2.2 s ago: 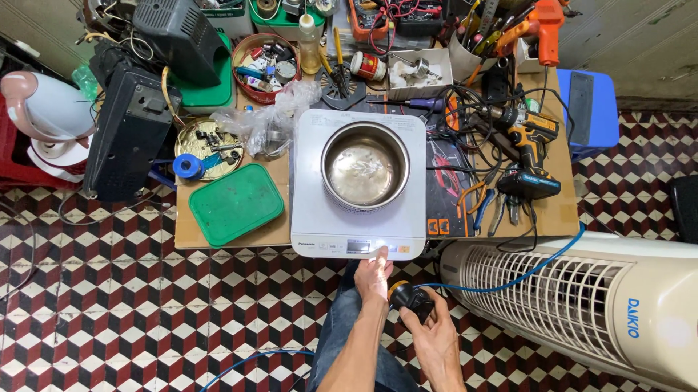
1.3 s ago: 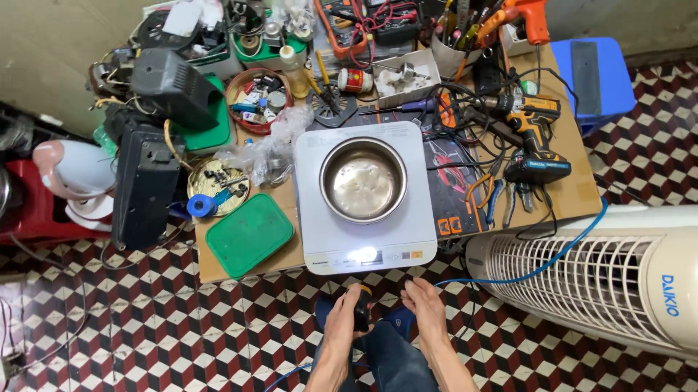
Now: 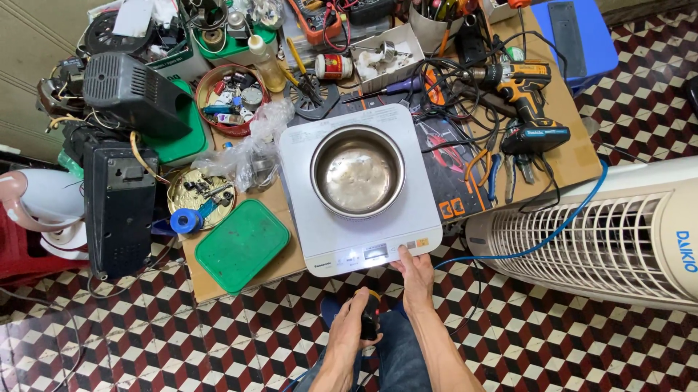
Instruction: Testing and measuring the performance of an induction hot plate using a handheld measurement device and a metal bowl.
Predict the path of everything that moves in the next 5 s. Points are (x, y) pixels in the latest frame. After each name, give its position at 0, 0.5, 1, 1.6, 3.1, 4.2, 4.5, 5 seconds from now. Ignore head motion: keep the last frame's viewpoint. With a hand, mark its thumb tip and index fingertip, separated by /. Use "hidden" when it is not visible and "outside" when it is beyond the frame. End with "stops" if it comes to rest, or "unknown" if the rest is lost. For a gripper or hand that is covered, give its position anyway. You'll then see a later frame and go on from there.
black handheld flashlight-like device with gold rim: (370, 317) (370, 319) (370, 322) (370, 322) (354, 322) (449, 277) (447, 263) (442, 254)
left hand: (360, 288)/(371, 303) (361, 291)/(372, 307) (362, 293)/(371, 310) (362, 294)/(372, 309) (345, 297)/(357, 302) (344, 258)/(313, 220) (348, 254)/(313, 211) (349, 254)/(315, 211)
right hand: (402, 248)/(403, 241) (401, 250)/(403, 242) (401, 249)/(403, 242) (402, 250)/(403, 242) (460, 328)/(458, 315) (437, 286)/(461, 262) (435, 271)/(460, 249) (431, 259)/(454, 240)

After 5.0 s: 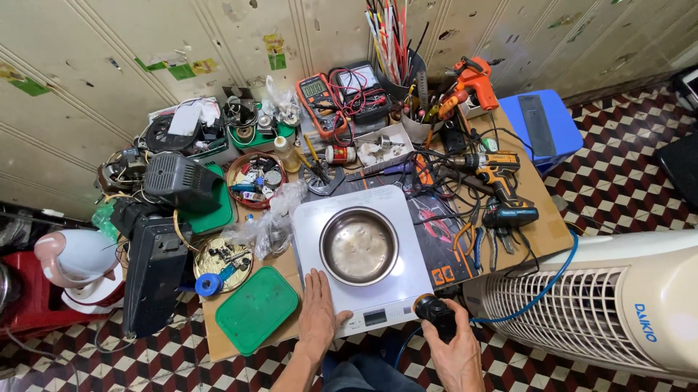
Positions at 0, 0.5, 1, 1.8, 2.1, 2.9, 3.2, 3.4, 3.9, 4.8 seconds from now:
black handheld flashlight-like device with gold rim: (436, 316) (436, 316) (435, 316) (434, 316) (433, 317) (431, 326) (430, 336) (427, 339) (434, 344) (422, 339)
left hand: (351, 315)/(319, 272) (351, 315)/(320, 272) (352, 315)/(320, 273) (351, 315)/(320, 273) (351, 315)/(320, 273) (350, 313)/(319, 271) (352, 317)/(319, 273) (346, 321)/(318, 280) (342, 343)/(323, 301) (344, 343)/(323, 300)
right hand: (425, 321)/(447, 302) (425, 321)/(445, 303) (423, 321)/(443, 303) (422, 322)/(443, 303) (422, 322)/(443, 304) (420, 332)/(439, 313) (421, 345)/(438, 322) (417, 350)/(437, 324) (423, 357)/(445, 326) (412, 349)/(434, 314)

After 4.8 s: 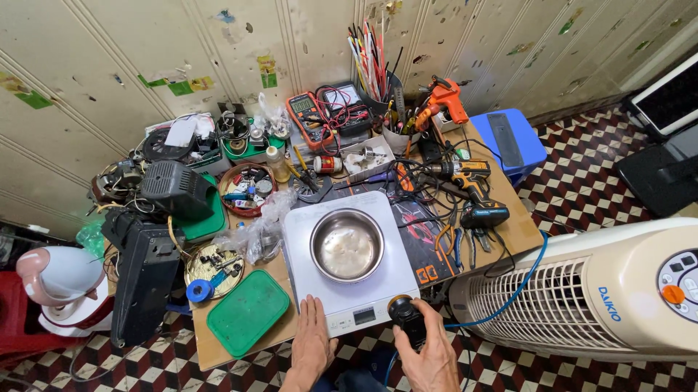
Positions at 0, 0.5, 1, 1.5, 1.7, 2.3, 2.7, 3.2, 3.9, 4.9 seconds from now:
black handheld flashlight-like device with gold rim: (407, 319) (382, 345) (346, 368) (362, 368) (364, 367) (368, 371) (367, 369) (367, 371) (355, 372) (416, 375)
left hand: (335, 340)/(314, 299) (364, 344)/(352, 340) (348, 346)/(354, 364) (355, 339)/(367, 365) (357, 338)/(370, 369) (359, 339)/(372, 369) (359, 339)/(373, 370) (359, 341)/(373, 369) (347, 343)/(359, 367) (383, 356)/(397, 370)
right hand: (398, 328)/(417, 297) (379, 356)/(392, 320) (376, 354)/(374, 343) (394, 315)/(390, 309) (388, 311)/(386, 304) (386, 306)/(383, 299) (389, 305)/(385, 300) (389, 304)/(385, 298) (415, 360)/(413, 364) (408, 385)/(418, 354)

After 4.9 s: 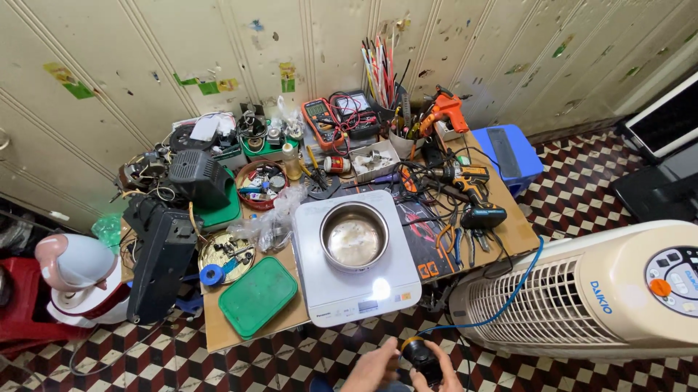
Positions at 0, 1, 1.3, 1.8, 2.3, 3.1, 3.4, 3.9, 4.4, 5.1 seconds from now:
black handheld flashlight-like device with gold rim: (421, 358) (434, 328) (412, 322) (400, 307) (396, 306) (396, 310) (397, 312) (396, 313) (396, 314) (429, 316)
left hand: (390, 339)/(402, 355) (323, 235)/(310, 234) (324, 240)/(312, 234) (313, 237)/(310, 238) (320, 236)/(322, 240) (320, 239)/(319, 241) (321, 239)/(319, 241) (320, 239)/(320, 241) (313, 239)/(320, 246) (383, 325)/(381, 335)
right hand: (414, 367)/(423, 339) (430, 334)/(440, 321) (405, 327)/(418, 314) (394, 314)/(407, 300) (390, 313)/(404, 299) (390, 316)/(404, 304) (391, 317)/(404, 304) (388, 319)/(402, 306) (388, 320)/(403, 306) (423, 325)/(434, 310)

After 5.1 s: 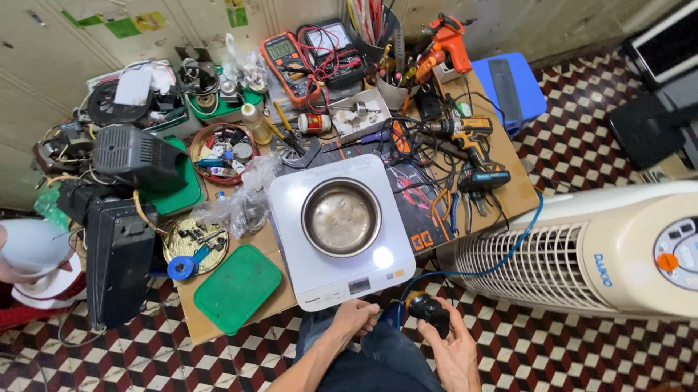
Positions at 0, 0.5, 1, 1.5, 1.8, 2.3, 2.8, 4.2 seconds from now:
black handheld flashlight-like device with gold rim: (428, 311) (431, 303) (420, 288) (421, 286) (429, 288) (433, 294) (434, 295) (426, 317)
left hand: (376, 307)/(374, 317) (389, 290)/(385, 288) (389, 289)/(390, 287) (390, 287)/(389, 286) (388, 287)/(387, 287) (388, 286)/(385, 287) (389, 288)/(386, 287) (384, 281)/(384, 281)
right hand: (422, 323)/(432, 302) (431, 317)/(430, 291) (420, 304)/(417, 276) (420, 299)/(418, 274) (428, 302)/(426, 277) (432, 306)/(430, 281) (432, 308)/(431, 282) (420, 329)/(421, 301)

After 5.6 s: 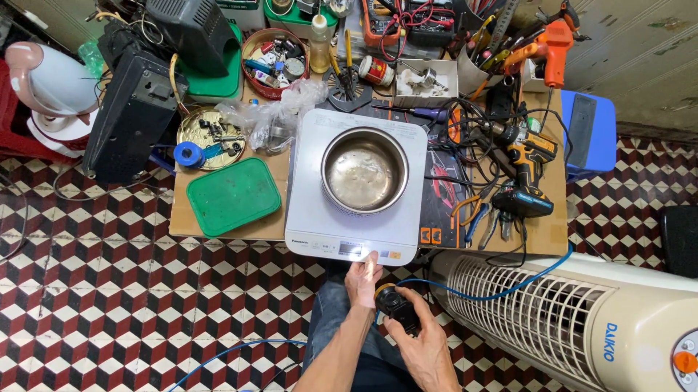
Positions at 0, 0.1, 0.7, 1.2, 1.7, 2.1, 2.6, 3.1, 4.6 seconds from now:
black handheld flashlight-like device with gold rim: (397, 307) (398, 307) (401, 310) (398, 309) (399, 307) (398, 300) (401, 302) (405, 303) (409, 282)
left hand: (374, 253)/(374, 256) (373, 253)/(374, 255) (374, 252)/(374, 253) (373, 253)/(374, 255) (376, 253)/(376, 256) (374, 253)/(374, 255) (373, 255)/(373, 257) (372, 255)/(372, 257) (341, 198)/(336, 198)
right hand: (387, 319)/(398, 290) (388, 319)/(399, 292) (391, 321)/(403, 293) (389, 322)/(400, 292) (387, 317)/(400, 292) (389, 312)/(401, 286) (394, 313)/(403, 287) (398, 314)/(407, 288) (403, 290)/(412, 268)

